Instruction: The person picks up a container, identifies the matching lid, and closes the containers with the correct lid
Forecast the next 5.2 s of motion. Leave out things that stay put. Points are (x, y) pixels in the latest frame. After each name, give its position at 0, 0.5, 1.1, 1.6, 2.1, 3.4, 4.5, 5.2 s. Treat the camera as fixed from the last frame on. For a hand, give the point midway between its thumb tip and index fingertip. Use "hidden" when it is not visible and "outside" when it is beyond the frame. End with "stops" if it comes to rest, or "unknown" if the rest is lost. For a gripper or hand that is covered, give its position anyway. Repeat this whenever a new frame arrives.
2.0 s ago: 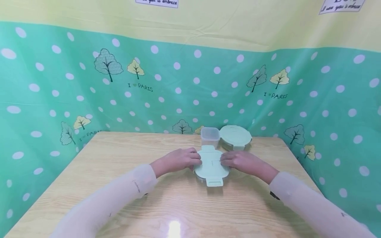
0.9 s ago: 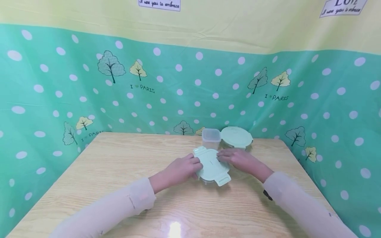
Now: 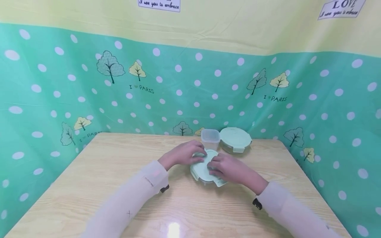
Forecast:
small round container with mint green lid: (209, 167) (209, 167) (207, 166) (206, 167) (206, 167) (201, 167) stops
left hand: (203, 160) (202, 161) (198, 165) (196, 167) (193, 171) (181, 168) stops
right hand: (207, 173) (208, 173) (211, 170) (216, 167) stops

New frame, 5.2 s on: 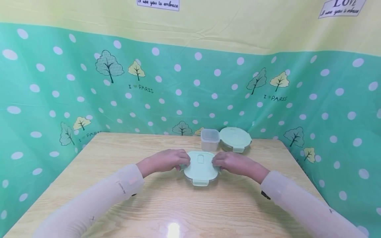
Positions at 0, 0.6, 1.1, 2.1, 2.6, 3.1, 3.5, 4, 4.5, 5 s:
left hand: (180, 169) (180, 169) (181, 169) (179, 167) (180, 166) (180, 166) (179, 168) (180, 177) (187, 180) (186, 178)
right hand: (215, 169) (216, 169) (217, 169) (216, 168) (216, 169) (218, 169) (215, 171) (212, 176) (205, 182) (204, 180)

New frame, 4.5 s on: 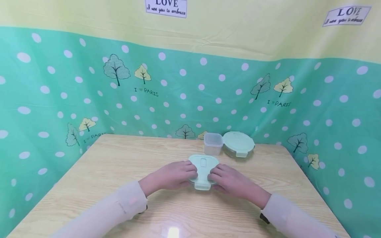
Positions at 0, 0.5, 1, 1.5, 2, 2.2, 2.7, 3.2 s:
small round container with mint green lid: (203, 171) (201, 170) (196, 166) (189, 162) (185, 155) (185, 152) (186, 147) (187, 144)
left hand: (190, 183) (189, 181) (184, 178) (177, 173) (174, 166) (173, 163) (174, 156) (176, 153)
right hand: (209, 186) (207, 183) (201, 179) (194, 173) (190, 165) (190, 162) (190, 156) (191, 153)

